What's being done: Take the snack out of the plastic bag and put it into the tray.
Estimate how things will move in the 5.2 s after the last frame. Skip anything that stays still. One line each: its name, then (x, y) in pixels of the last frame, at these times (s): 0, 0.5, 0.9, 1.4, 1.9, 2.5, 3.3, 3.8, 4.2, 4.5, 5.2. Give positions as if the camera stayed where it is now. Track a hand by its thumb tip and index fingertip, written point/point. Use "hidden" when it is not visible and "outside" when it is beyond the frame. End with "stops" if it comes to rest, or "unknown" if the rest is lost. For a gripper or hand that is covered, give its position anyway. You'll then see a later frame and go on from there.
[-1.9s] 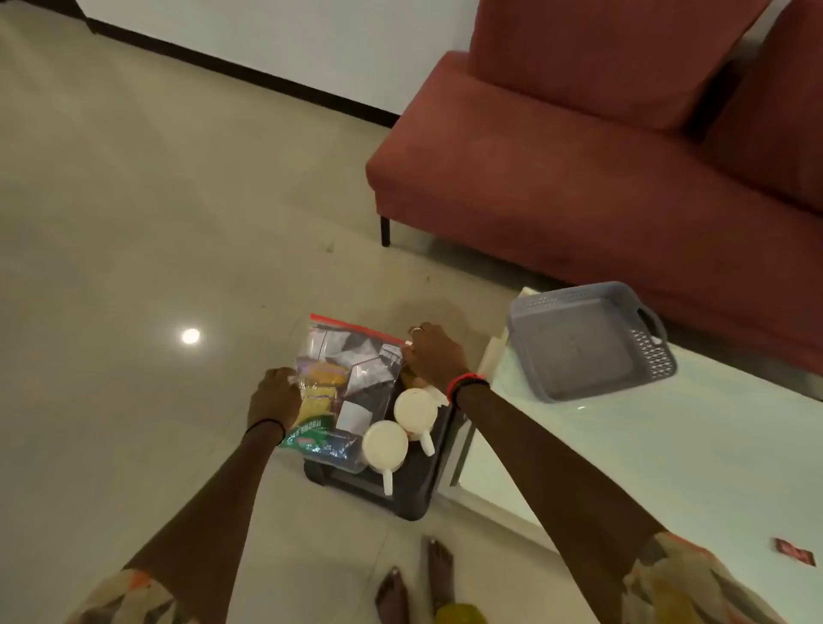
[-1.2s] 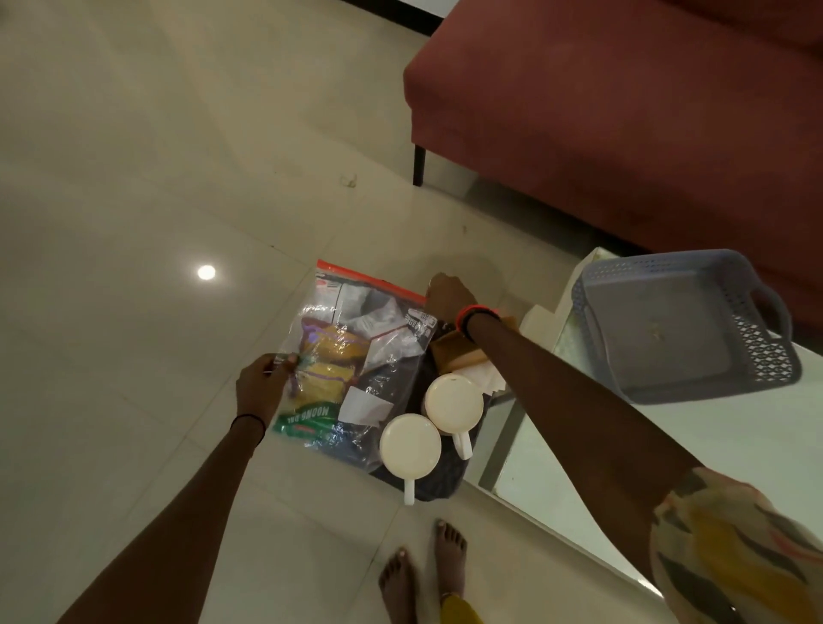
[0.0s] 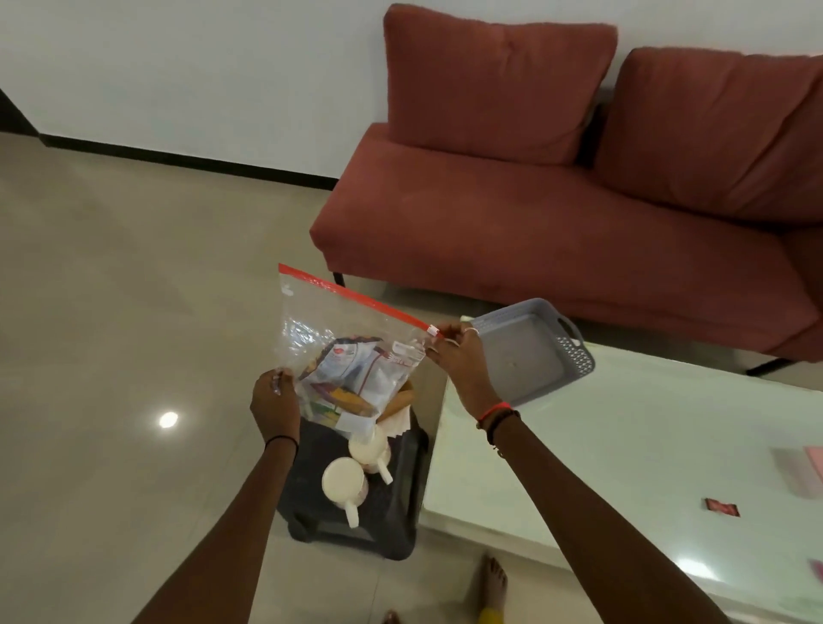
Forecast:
clear zip bag with red seal: (350, 354) (506, 350) (577, 358) (606, 374) (621, 410) (608, 393) (637, 377) (644, 390) (637, 394) (605, 403) (612, 397)
white snack packet with red edge: (383, 377) (546, 368) hidden hidden hidden hidden hidden hidden hidden hidden hidden
white snack packet with black edge: (343, 364) (502, 353) hidden hidden hidden hidden hidden hidden hidden hidden hidden
red and orange snack packet: (347, 400) (510, 392) hidden hidden hidden hidden hidden hidden hidden hidden hidden
green and yellow snack packet: (323, 414) (494, 404) hidden hidden hidden hidden hidden hidden hidden hidden hidden
left hand: (290, 371)/(291, 375) (439, 370)/(440, 375) (482, 350)/(461, 332) (651, 353)/(643, 343) (659, 370)/(644, 361) (606, 370)/(594, 362) (596, 384)/(585, 377) (638, 364)/(625, 366) (619, 354)/(613, 360) (599, 353)/(596, 358) (587, 351)/(578, 352)
right hand: (432, 336)/(440, 335) (601, 331)/(608, 335) (633, 336)/(632, 337) (661, 353)/(644, 349) (656, 370)/(646, 361) (677, 362)/(662, 355) (696, 328)/(690, 333) (695, 329)/(689, 331) (697, 340)/(683, 334) (628, 403)/(613, 394) (576, 386)/(563, 383)

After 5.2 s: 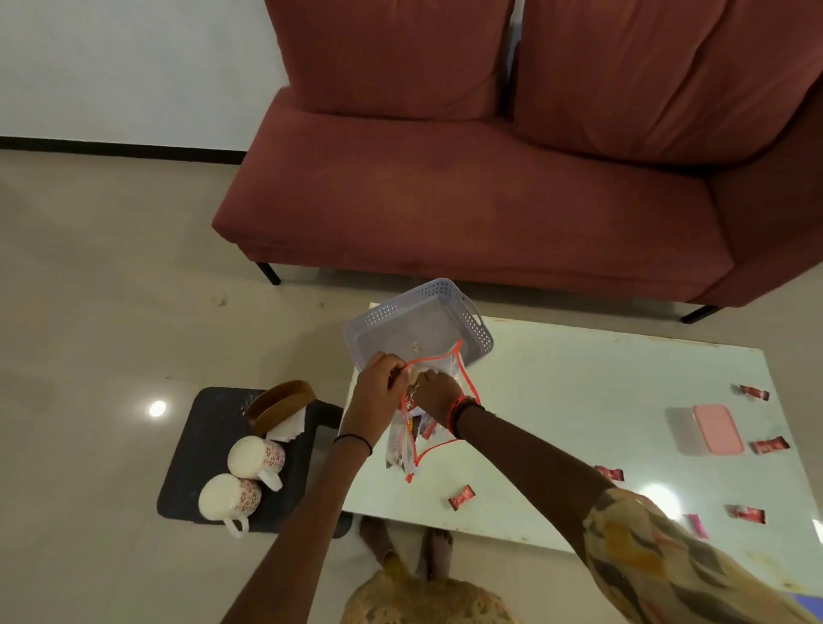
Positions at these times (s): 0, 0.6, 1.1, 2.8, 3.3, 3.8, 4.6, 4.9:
clear zip bag with red seal: (428, 412) (383, 349) (363, 318) (381, 352) (345, 328) (330, 310) (324, 299) (328, 302)
white snack packet with red edge: hidden (430, 313) (474, 326) (462, 322) stops
white snack packet with black edge: hidden hidden hidden hidden (385, 284) (454, 290) (444, 295) (444, 295)
red and orange snack packet: hidden hidden (372, 320) hidden (355, 335) (334, 317) (333, 305) (340, 308)
green and yellow snack packet: hidden (400, 358) (375, 321) hidden (363, 334) (345, 317) (341, 302) (348, 306)
left hand: (404, 367)/(400, 367) (362, 304)/(360, 309) (336, 289)/(338, 291) (363, 311)/(361, 310) (321, 286)/(321, 291) (304, 277)/(304, 279) stops
right hand: (425, 390)/(421, 385) (452, 319)/(452, 305) (480, 329)/(486, 326) (372, 361)/(369, 357) (410, 279)/(397, 271) (470, 289)/(471, 292) (464, 292)/(462, 295) (466, 287)/(465, 289)

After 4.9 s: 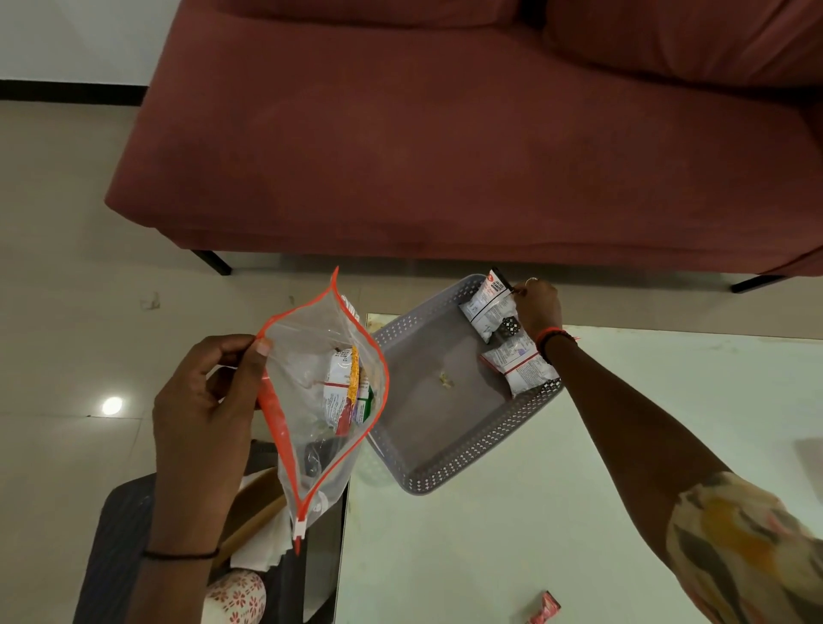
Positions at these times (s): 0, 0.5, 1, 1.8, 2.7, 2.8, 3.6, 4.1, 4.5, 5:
clear zip bag with red seal: (321, 399) (385, 425) (539, 533) (503, 515) (402, 474) (398, 473) (398, 506) (468, 574) (526, 593) (408, 530)
red and orange snack packet: (342, 389) (385, 420) (440, 454) (548, 520) (512, 375) (510, 372) (506, 377) stops
green and yellow snack packet: (365, 401) (405, 430) hidden hidden (418, 455) (418, 455) (401, 482) (442, 559) (423, 530) (398, 493)
left hand: (258, 346)/(262, 340) (325, 365)/(328, 362) (503, 441)/(491, 425) (432, 440)/(419, 424) (349, 416)/(346, 404) (345, 417)/(344, 405) (354, 447)/(351, 438) (441, 496)/(427, 473) (481, 508)/(468, 482) (349, 452)/(341, 441)
right hand: (522, 293)/(518, 293) (512, 286)/(517, 286) (472, 464)/(462, 453) (592, 483)/(551, 472) (530, 362)/(523, 353) (529, 358)/(521, 350) (550, 321)/(543, 313) (456, 516)/(435, 505) unknown

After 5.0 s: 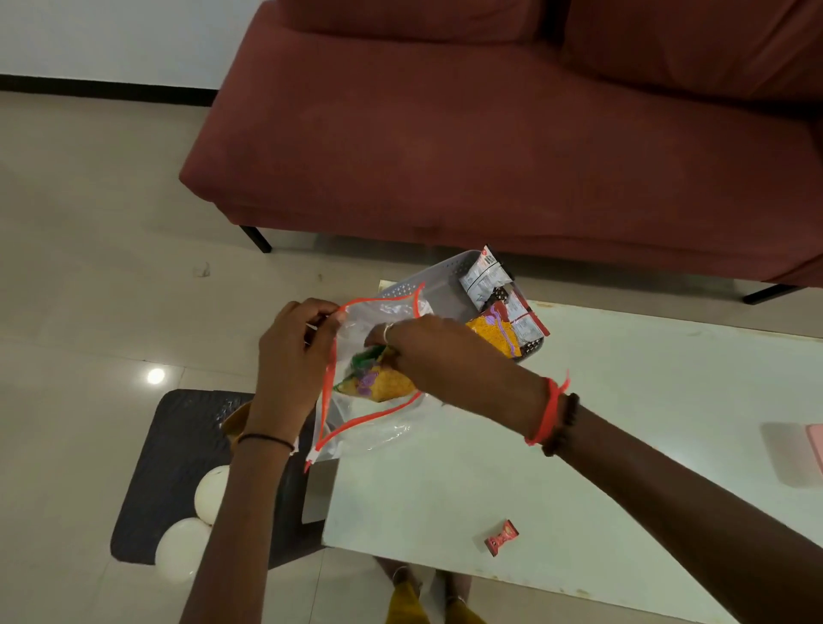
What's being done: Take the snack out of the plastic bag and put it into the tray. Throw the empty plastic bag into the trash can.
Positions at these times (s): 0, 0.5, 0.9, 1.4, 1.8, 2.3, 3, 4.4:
clear zip bag with red seal: (373, 376) (329, 313) (326, 277) (320, 267) (339, 281) (429, 400) outside outside
green and yellow snack packet: (375, 376) (484, 250) (467, 293) (466, 288) stops
left hand: (337, 313)/(334, 313) (295, 283)/(298, 286) (296, 278)/(301, 274) (297, 276)/(302, 271) (328, 279)/(334, 278) (365, 369)/(366, 367) (505, 586)/(461, 556) outside
right hand: (385, 349)/(362, 333) (498, 240)/(500, 235) (478, 276)/(482, 268) (493, 266)/(486, 247) (407, 352)/(409, 277) (482, 365)/(476, 344) (590, 520)/(569, 535) outside

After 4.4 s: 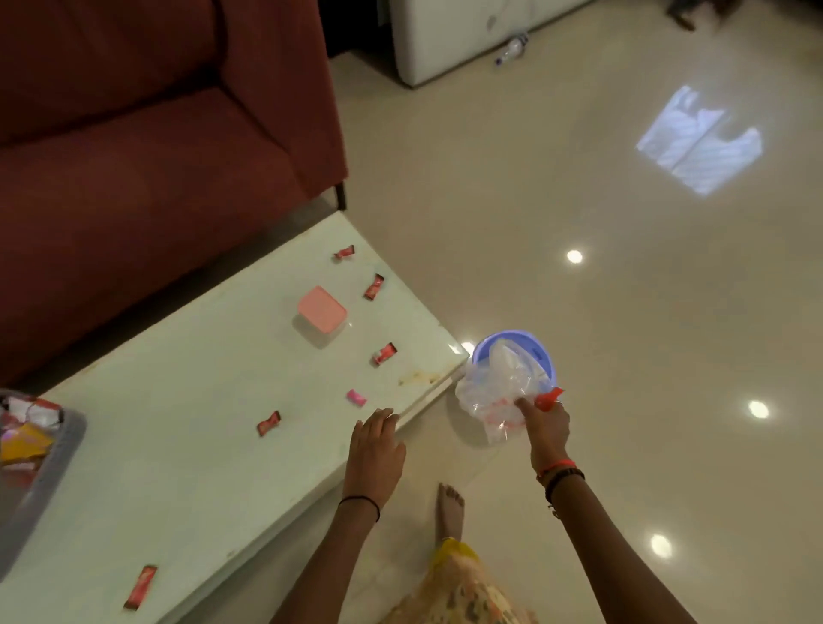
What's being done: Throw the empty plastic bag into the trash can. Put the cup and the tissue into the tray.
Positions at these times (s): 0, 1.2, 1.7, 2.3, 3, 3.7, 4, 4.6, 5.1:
clear zip bag with red seal: (502, 389) (509, 344) (480, 389) hidden hidden hidden hidden hidden hidden
left hand: (404, 436)/(400, 410) (427, 369)/(421, 357) (192, 511)/(190, 491) outside outside outside outside outside outside
right hand: (515, 402)/(518, 409) (511, 366)/(513, 361) (319, 419)/(311, 402) outside/(4, 620) outside outside outside outside outside

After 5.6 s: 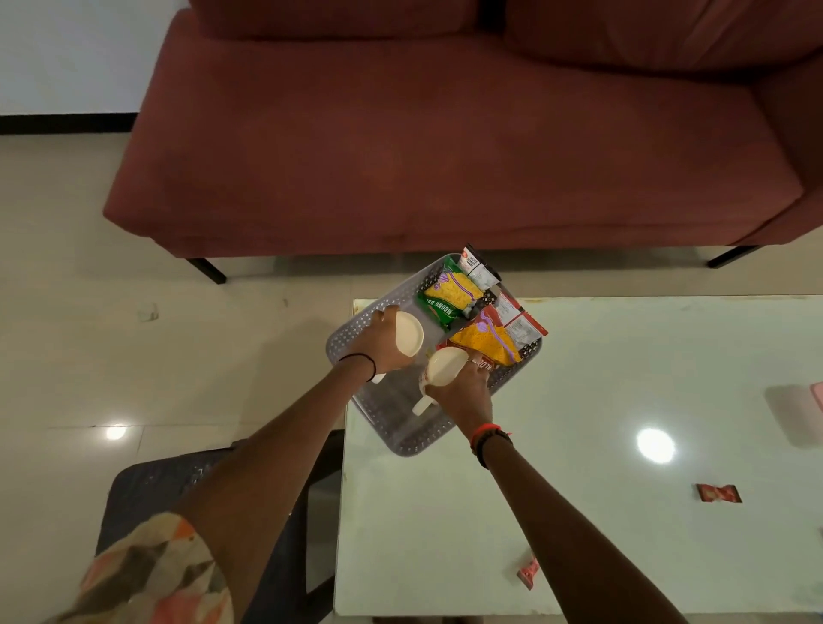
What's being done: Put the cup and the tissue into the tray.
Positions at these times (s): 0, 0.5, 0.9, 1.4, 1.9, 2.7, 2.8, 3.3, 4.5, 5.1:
white mug with red flowers: (404, 336) (409, 323) stops
brown wooden tissue holder: (249, 478) (249, 478) (249, 478) (249, 478) (249, 478) (242, 472) (242, 459) (355, 385) (377, 385) (378, 387)
white paper tissues: (267, 501) (267, 501) (267, 501) (267, 501) (267, 501) (267, 501) (267, 501) (267, 501) (267, 501) (267, 481)
left hand: (416, 361)/(396, 311) (417, 343)/(407, 294) (419, 341)/(415, 286) (396, 340)/(382, 307) (260, 459)/(233, 428) (222, 503)/(209, 469) (220, 489)/(210, 453) (319, 382)/(331, 349) (298, 365)/(296, 338) (263, 493)/(246, 490)
right hand: (422, 386)/(462, 362) (422, 395)/(465, 360) (423, 373)/(462, 350) (427, 377)/(481, 340) (343, 426)/(340, 374) (268, 464)/(242, 438) (272, 455)/(250, 428) (362, 409)/(375, 381) (380, 395)/(387, 393) (267, 485)/(291, 465)

